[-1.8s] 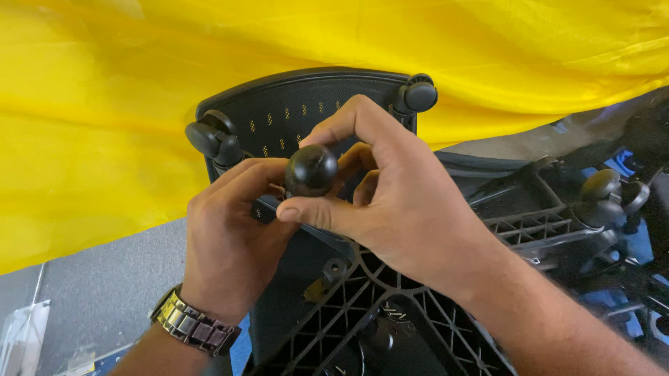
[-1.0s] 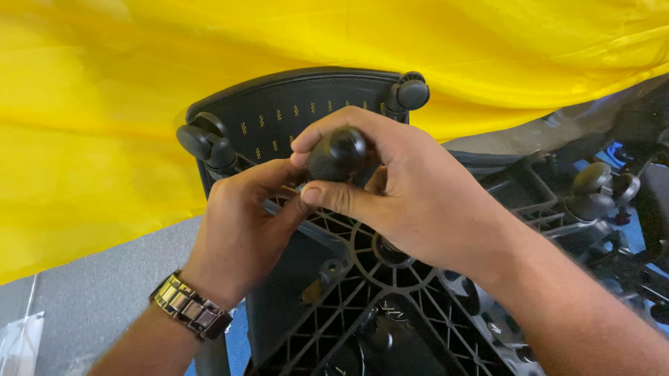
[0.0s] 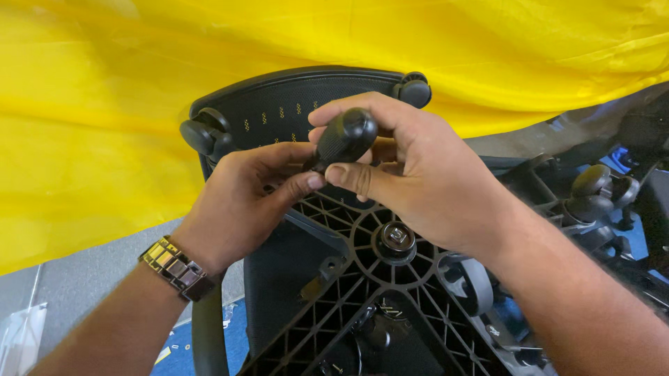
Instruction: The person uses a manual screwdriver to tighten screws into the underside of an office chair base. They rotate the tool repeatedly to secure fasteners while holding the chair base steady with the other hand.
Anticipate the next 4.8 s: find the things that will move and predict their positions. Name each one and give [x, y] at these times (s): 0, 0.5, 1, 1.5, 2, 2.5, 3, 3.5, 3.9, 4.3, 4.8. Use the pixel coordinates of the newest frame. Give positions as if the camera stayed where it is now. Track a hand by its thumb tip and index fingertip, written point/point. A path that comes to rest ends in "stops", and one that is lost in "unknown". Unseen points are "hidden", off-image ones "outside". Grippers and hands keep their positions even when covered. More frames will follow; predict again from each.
black-handled screwdriver: [341, 141] [461, 98] [483, 166] [479, 169] [489, 199] [475, 173] [475, 183] [468, 181] [470, 188] [479, 183] [477, 182]
left hand: [315, 185]/[323, 156] [409, 172]/[412, 125] [386, 196]/[402, 187] [416, 208]/[419, 193] [418, 211]/[415, 200] [415, 205]/[412, 196] [414, 205]/[414, 196] [413, 203]/[412, 197] [411, 206]/[408, 197] [416, 210]/[410, 196] [412, 202]/[411, 197]
right hand: [329, 175]/[317, 130] [419, 124]/[433, 91] [452, 182]/[462, 153] [444, 183]/[453, 155] [459, 215]/[470, 166] [444, 196]/[472, 150] [444, 210]/[453, 158] [439, 203]/[450, 172] [430, 207]/[455, 186] [434, 204]/[436, 180] [435, 201]/[427, 175]

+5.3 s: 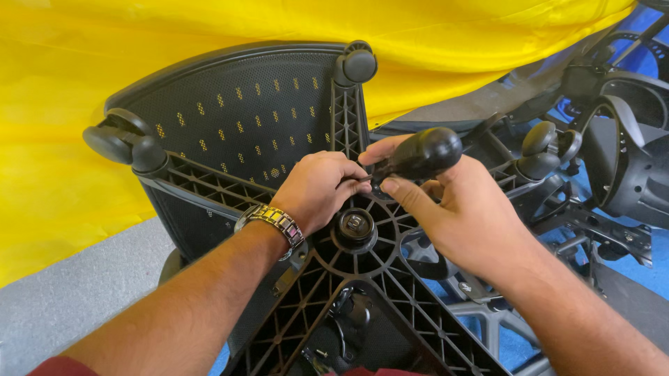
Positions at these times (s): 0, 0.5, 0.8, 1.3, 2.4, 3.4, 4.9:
right hand: [383, 187]/[371, 160] [377, 191]/[368, 161] [381, 182]/[385, 157] [378, 184]/[400, 157] [376, 181]/[383, 160] [377, 178]/[387, 151] [374, 190]/[375, 156]

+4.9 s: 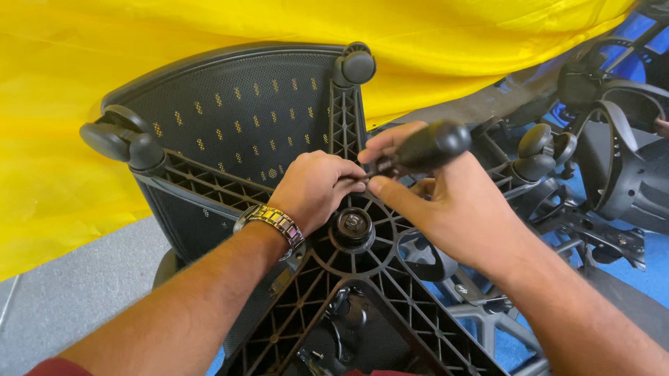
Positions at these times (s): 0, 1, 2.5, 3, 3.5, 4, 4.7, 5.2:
black-handled screwdriver: [420, 150] [412, 149] [418, 151] [401, 151] [410, 164] [418, 169] [416, 150] [423, 172]
right hand: [373, 190]/[373, 156] [361, 181]/[377, 153] [372, 181]/[365, 158] [364, 193]/[358, 167] [359, 195]/[372, 163] [356, 192]/[383, 167] [368, 193]/[370, 165] [362, 199]/[381, 175]

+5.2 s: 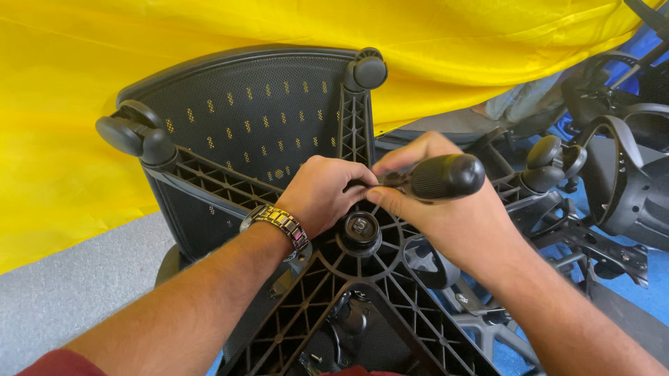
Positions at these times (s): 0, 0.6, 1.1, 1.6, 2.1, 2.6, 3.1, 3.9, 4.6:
black-handled screwdriver: [436, 178] [439, 176] [442, 164] [429, 145] [423, 144] [430, 144] [425, 150] [428, 142] [429, 157]
right hand: [374, 201]/[393, 178] [369, 194]/[398, 174] [381, 191]/[406, 174] [388, 182]/[387, 155] [385, 174]/[378, 150] [391, 181]/[384, 157] [385, 189]/[383, 160] [390, 179]/[390, 156] [375, 188]/[403, 173]

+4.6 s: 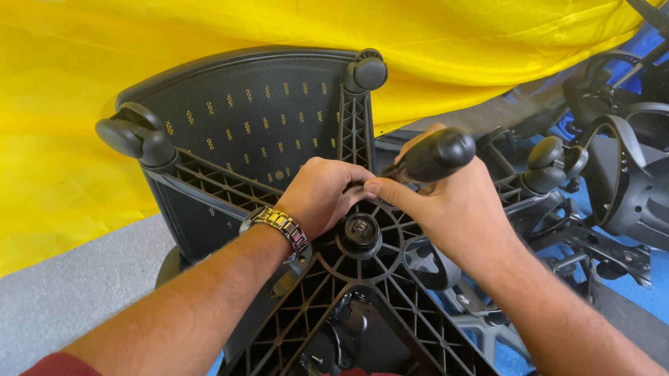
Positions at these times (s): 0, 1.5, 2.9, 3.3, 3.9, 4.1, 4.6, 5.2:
black-handled screwdriver: [429, 159] [421, 146] [423, 148] [437, 160] [422, 160] [414, 143] [415, 149] [414, 142]
right hand: [374, 190]/[403, 174] [382, 185]/[398, 170] [373, 187]/[396, 164] [369, 190]/[391, 169] [359, 186]/[378, 157] [387, 181]/[376, 158] [377, 182]/[374, 156] [382, 185]/[379, 158]

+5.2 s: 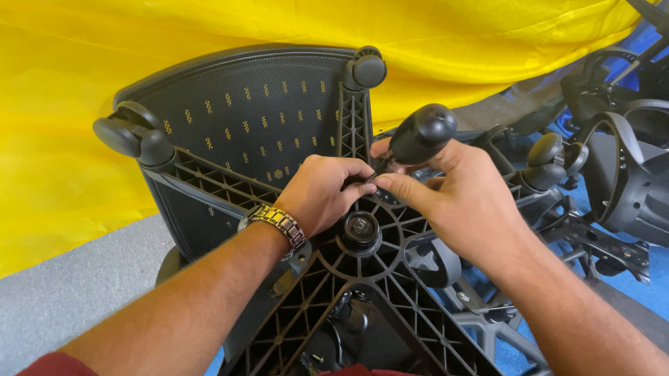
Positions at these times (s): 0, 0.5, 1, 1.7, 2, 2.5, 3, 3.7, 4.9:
black-handled screwdriver: [415, 140] [427, 144] [482, 115] [432, 125] [465, 107] [446, 99] [452, 112] [505, 126] [574, 81]
left hand: [377, 188]/[375, 177] [378, 186]/[378, 174] [371, 186]/[369, 164] [359, 153]/[356, 125] [364, 164]/[353, 124] [359, 159]/[353, 123] [360, 164]/[352, 124] [385, 189]/[329, 144] [415, 197]/[380, 159]
right hand: [383, 183]/[380, 157] [388, 181]/[384, 156] [414, 144]/[426, 138] [387, 137]/[403, 117] [412, 124]/[421, 112] [397, 120]/[405, 107] [402, 131]/[408, 117] [452, 150]/[449, 136] [547, 105]/[531, 91]

